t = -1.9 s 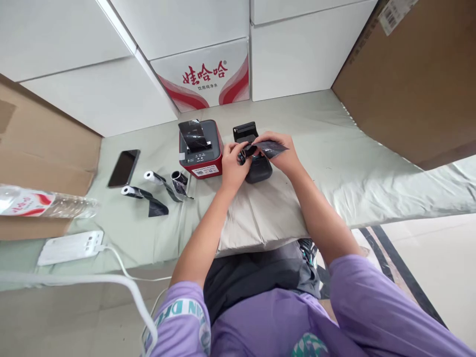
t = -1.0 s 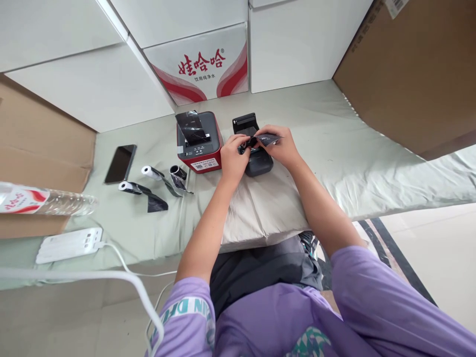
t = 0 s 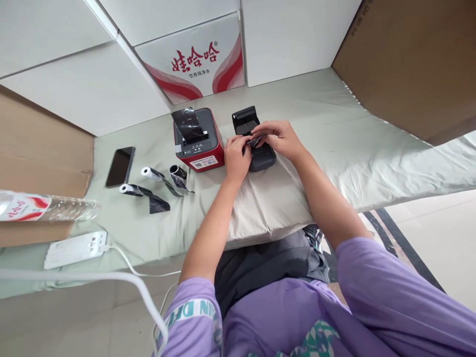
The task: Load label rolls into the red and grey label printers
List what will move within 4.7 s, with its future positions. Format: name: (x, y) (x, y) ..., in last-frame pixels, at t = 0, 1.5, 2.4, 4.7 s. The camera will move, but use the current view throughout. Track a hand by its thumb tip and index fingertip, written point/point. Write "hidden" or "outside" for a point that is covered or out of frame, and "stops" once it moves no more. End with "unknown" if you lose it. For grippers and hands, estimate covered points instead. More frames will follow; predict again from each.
grey label printer: (260, 156) (258, 146) (258, 150) (258, 151)
left hand: (245, 146)/(255, 139) (260, 145)/(259, 142) (248, 143)/(239, 131) (197, 84)/(210, 79)
right hand: (259, 137)/(253, 135) (260, 117)/(254, 112) (262, 143)/(252, 127) (259, 138)/(252, 128)

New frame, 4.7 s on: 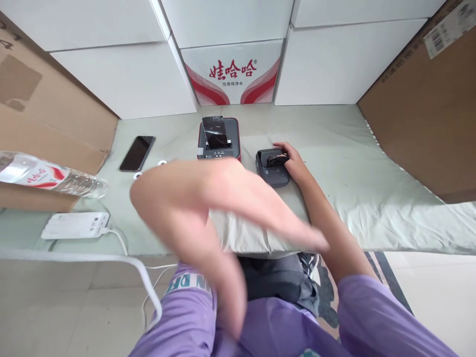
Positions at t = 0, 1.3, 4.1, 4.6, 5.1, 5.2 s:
white label roll with black tail: (163, 163) hidden (170, 161) (150, 141) (169, 114) (170, 112)
left hand: (274, 132)/(267, 113) (206, 139)/(206, 139) (179, 170)/(179, 162) (140, 124)/(140, 133) (152, 95)/(145, 110) (152, 90)/(149, 103)
right hand: (277, 157)/(272, 145) (276, 157)/(272, 147) (276, 157)/(271, 147) (276, 157)/(270, 148) (277, 154)/(273, 145) (283, 144)/(279, 136)

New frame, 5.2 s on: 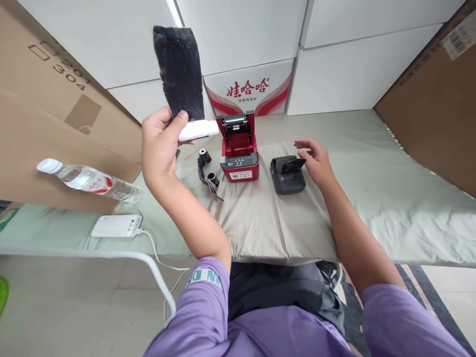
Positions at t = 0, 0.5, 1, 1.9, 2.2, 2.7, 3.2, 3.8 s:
white label roll with black tail: (199, 130) (209, 126) (210, 121) (237, 118) (230, 132) (229, 134) (231, 138) (232, 124)
left hand: (189, 115)/(186, 124) (198, 97)/(194, 118) (178, 93)/(181, 120) (222, 159)/(228, 107) (239, 152)/(230, 97) (237, 142)/(222, 108) (236, 141)/(227, 115) (234, 133)/(229, 116)
right hand: (298, 153)/(293, 145) (215, 132)/(217, 123) (227, 124)/(227, 117) (255, 86)/(248, 86) (236, 106)/(234, 108) (226, 137)/(223, 128) (235, 128)/(236, 127) (229, 129)/(232, 122)

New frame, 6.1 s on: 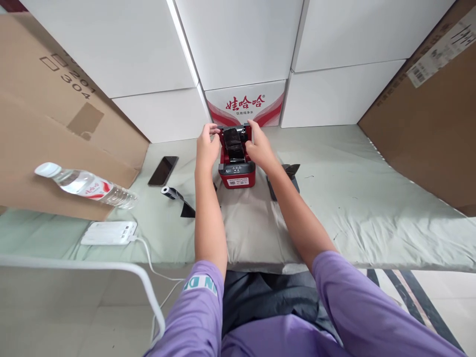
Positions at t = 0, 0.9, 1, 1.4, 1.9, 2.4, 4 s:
white label roll with black tail: (234, 150) (235, 163) (235, 164) (235, 156) (235, 156) (235, 156) (235, 165)
left hand: (218, 136)/(222, 126) (235, 149)/(229, 166) (233, 144)/(228, 164) (223, 140)/(218, 131) (225, 153)/(226, 151) (224, 153)/(224, 149) (221, 149)/(228, 152)
right hand: (246, 140)/(242, 119) (245, 140)/(246, 121) (243, 139)/(246, 120) (243, 135)/(246, 119) (251, 153)/(247, 146) (250, 154)/(252, 143) (246, 125)/(245, 120)

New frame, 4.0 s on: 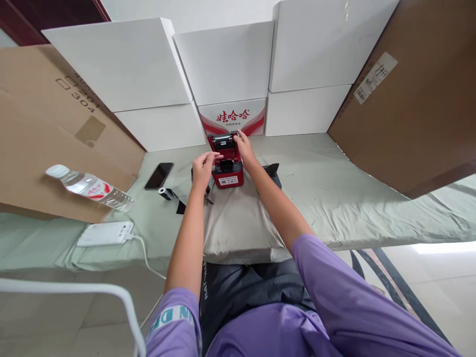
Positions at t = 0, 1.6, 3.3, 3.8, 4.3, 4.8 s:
left hand: (213, 151)/(219, 155) (231, 167)/(231, 172) (210, 160)/(209, 153) (255, 193)/(256, 176) stops

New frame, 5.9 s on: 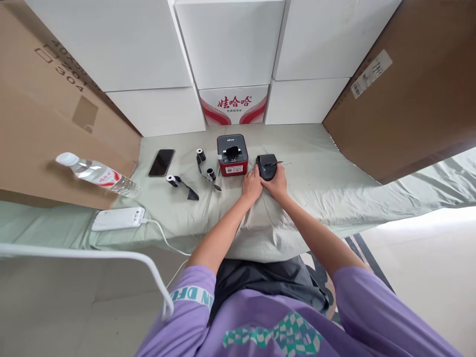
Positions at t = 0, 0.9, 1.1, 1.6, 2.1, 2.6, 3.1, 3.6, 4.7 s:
left hand: (258, 180)/(258, 164) (256, 178)/(256, 163) (256, 178)/(256, 164) (255, 178)/(256, 163) (255, 178)/(256, 161) (255, 177)/(257, 162) (255, 177)/(256, 162) (256, 177)/(256, 162) (257, 171)/(263, 155)

